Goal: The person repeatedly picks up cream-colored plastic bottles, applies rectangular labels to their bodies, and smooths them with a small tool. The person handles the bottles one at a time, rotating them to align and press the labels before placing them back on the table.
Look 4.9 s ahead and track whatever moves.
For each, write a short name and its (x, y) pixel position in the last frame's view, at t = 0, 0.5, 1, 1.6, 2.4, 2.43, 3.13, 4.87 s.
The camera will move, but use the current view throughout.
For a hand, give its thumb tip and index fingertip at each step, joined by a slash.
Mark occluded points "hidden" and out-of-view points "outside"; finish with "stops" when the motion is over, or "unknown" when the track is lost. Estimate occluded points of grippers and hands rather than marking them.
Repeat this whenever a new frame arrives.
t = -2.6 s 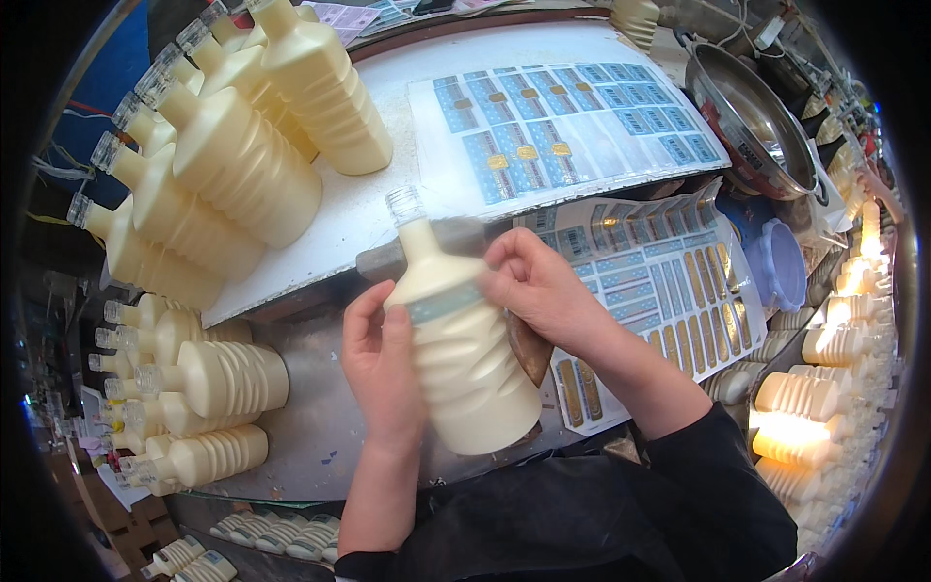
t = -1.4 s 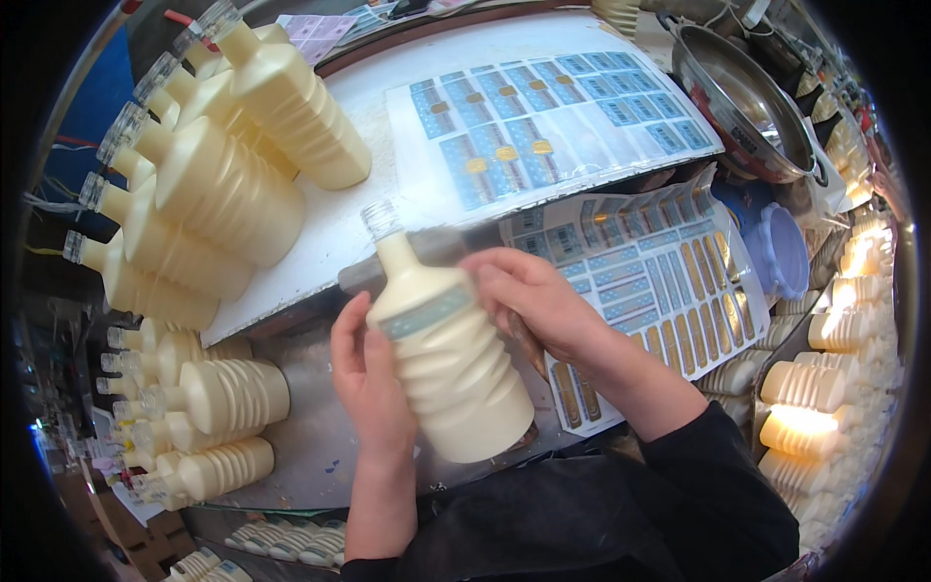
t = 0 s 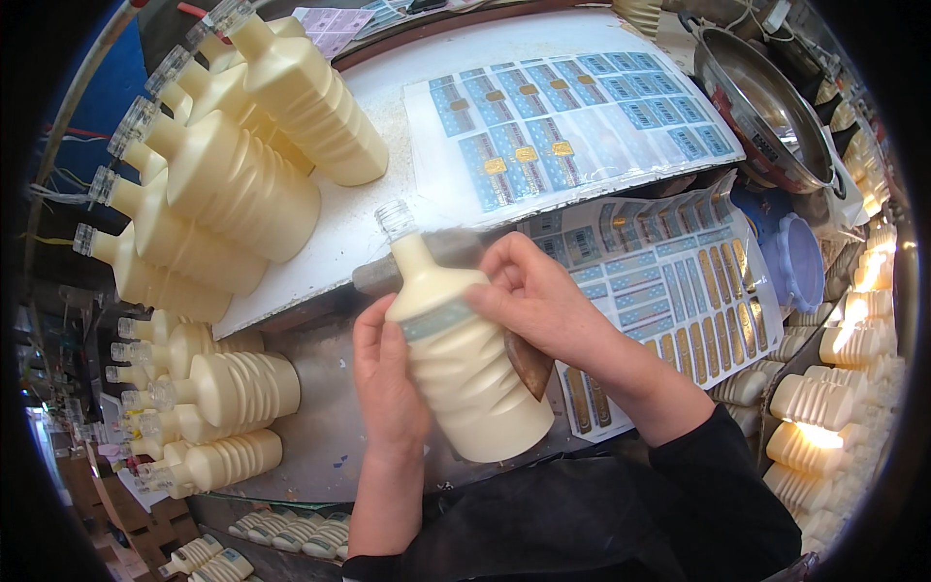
brown flat scraper: hidden (544, 349) (554, 365) (531, 365) (547, 355) (548, 356) (558, 342) (532, 358)
left hand: (381, 320)/(395, 297) (377, 327)/(388, 297) (460, 363)/(401, 308) (414, 314)/(412, 296) (399, 322)/(409, 296) stops

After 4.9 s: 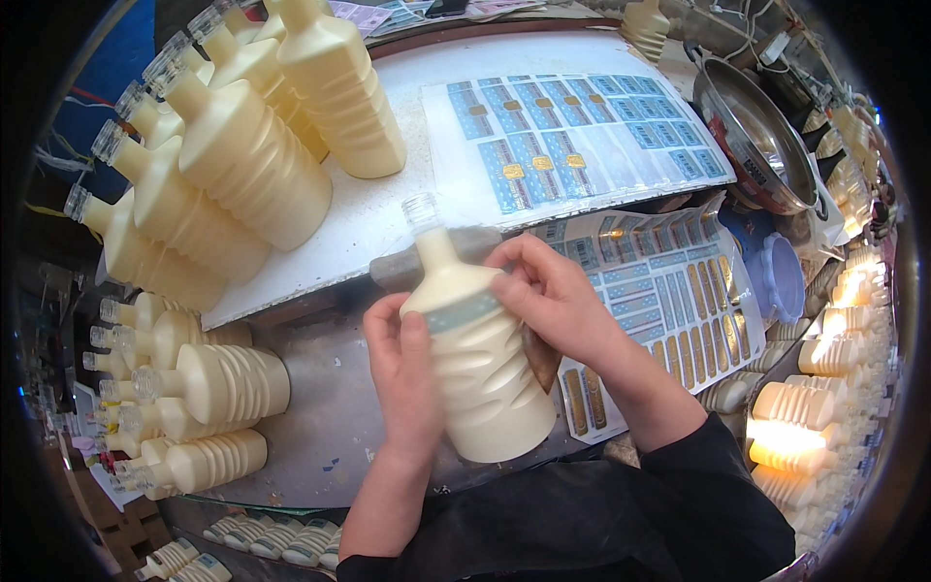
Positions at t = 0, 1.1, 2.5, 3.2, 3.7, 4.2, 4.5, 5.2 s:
cream ribbed bottle: (474, 352) (474, 352) (476, 351) (493, 376) (488, 352) (476, 349) (474, 352) (472, 363)
brown flat scraper: (541, 358) (542, 357) (505, 224) (436, 246) (487, 243) (479, 247) (497, 238) (426, 243)
right hand: (489, 283)/(492, 270) (483, 287)/(487, 270) (520, 227)/(519, 182) (448, 273)/(435, 217) (506, 241)/(496, 196) (505, 247)/(492, 199) (513, 239)/(507, 198) (451, 252)/(442, 208)

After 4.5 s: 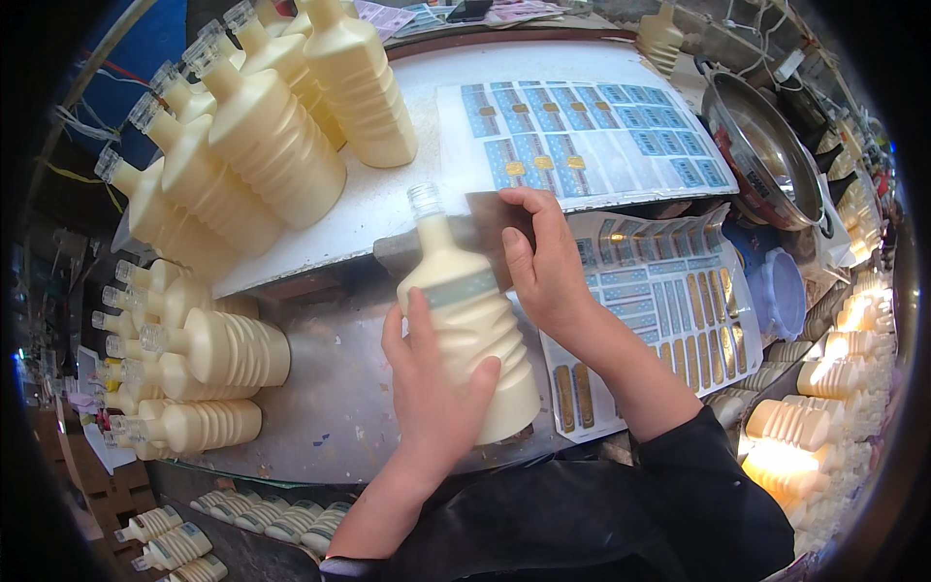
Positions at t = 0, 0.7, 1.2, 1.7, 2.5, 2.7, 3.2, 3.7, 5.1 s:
brown flat scraper: (495, 228) (426, 226) (443, 227) (555, 216) (672, 256) (685, 253) hidden hidden (541, 444)
small blue rectangular label: (688, 173) (688, 173) (688, 173) (688, 173) (665, 172) (674, 185) (482, 419) (489, 410) (488, 405)
left hand: (487, 364)/(409, 293) (503, 362)/(407, 301) (488, 363)/(420, 285) (481, 366)/(402, 297) (467, 404)/(401, 345) (475, 404)/(412, 348) (456, 418)/(424, 366) (469, 392)/(423, 360) (477, 399)/(418, 363)
right hand: (510, 230)/(506, 192) (448, 235)/(443, 195) (462, 238)/(459, 200) (567, 223)/(560, 186) (671, 208)/(669, 188) (680, 204)/(678, 196) (528, 429)/(511, 417) (540, 424)/(531, 398) (505, 391)/(526, 332)

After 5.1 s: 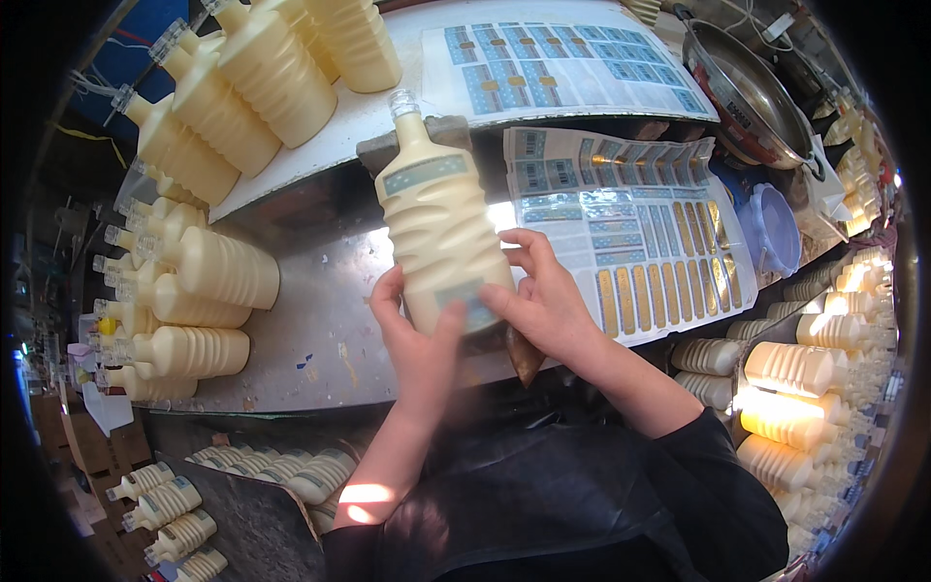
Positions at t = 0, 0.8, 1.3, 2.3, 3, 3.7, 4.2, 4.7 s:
brown flat scraper: (524, 354) (525, 360) (526, 360) (465, 318) (458, 312) (450, 314) (589, 353) hidden
left hand: (456, 301)/(399, 269) (451, 307)/(397, 269) (453, 309)/(397, 269) (388, 296)/(393, 263) (412, 301)/(392, 268) (434, 322)/(391, 283) (448, 327)/(435, 276) (492, 333)/(514, 286)
right hand: (483, 291)/(505, 239) (480, 298)/(504, 236) (482, 300)/(505, 238) (482, 333)/(478, 305) (471, 320)/(474, 292) (481, 360)/(470, 341) (578, 307)/(569, 302) (581, 366)/(575, 348)

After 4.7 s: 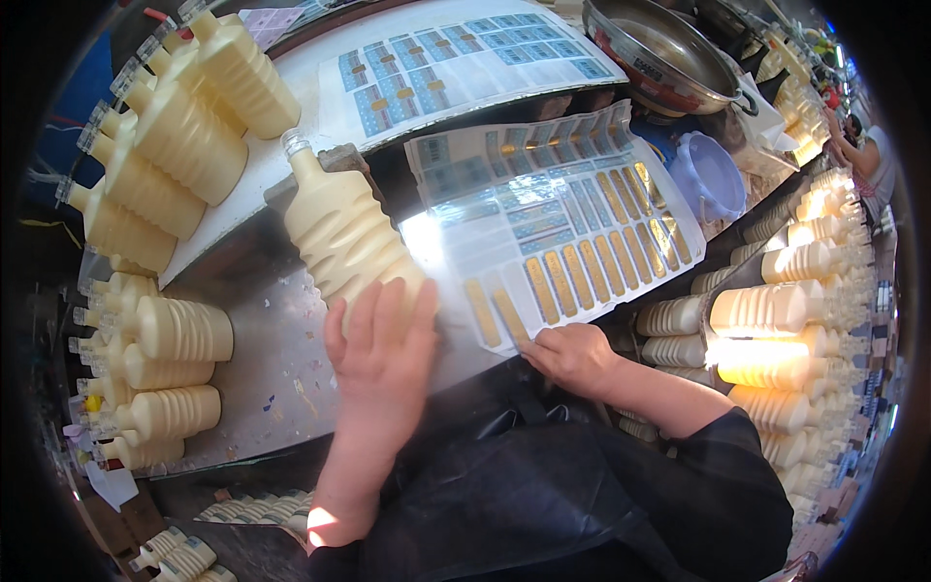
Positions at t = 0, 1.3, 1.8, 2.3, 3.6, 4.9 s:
cream ribbed bottle: (351, 242) (357, 253) stops
brown flat scraper: hidden (428, 251) (411, 266) (405, 267) (414, 261) (417, 260)
gold oblong label: (511, 317) (323, 200) stops
left hand: (425, 344)/(431, 296) (299, 223)/(297, 231) (290, 232)/(287, 234) (321, 220)/(299, 213) (327, 233)/(303, 218) (324, 226)/(302, 215)
right hand: (533, 357)/(522, 341) (370, 200)/(382, 205) (362, 205)/(378, 208) (362, 205)/(378, 210) (354, 205)/(361, 190) (358, 199)/(359, 191)

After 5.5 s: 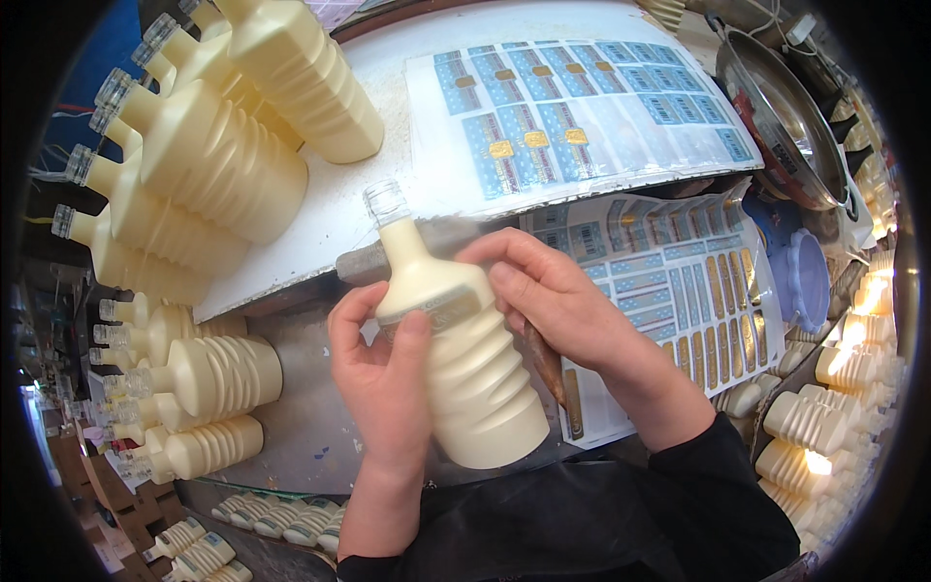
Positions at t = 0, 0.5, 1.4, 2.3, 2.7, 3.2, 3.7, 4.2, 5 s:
brown flat scraper: (545, 364) (535, 376) (525, 382) (538, 376) (539, 371) (538, 371) (537, 373) (540, 367) (546, 365)
gold oblong label: (441, 311) (441, 311) (441, 310) (437, 310) (439, 309) (441, 312) (443, 311) (448, 310) (461, 308)
left hand: (418, 315)/(384, 286) (399, 315)/(385, 287) (419, 313)/(392, 284) (353, 327)/(383, 288) (389, 307)/(392, 288) (386, 305)/(393, 289) (394, 307)/(392, 288) (385, 316)/(391, 287) (402, 307)/(411, 285)
right hand: (484, 266)/(462, 261) (463, 290)/(467, 265) (456, 305)/(474, 264) (476, 289)/(470, 254) (472, 292)/(471, 261) (474, 295)/(473, 262) (472, 296)/(472, 263) (478, 294)/(477, 261) (489, 283)/(485, 252)

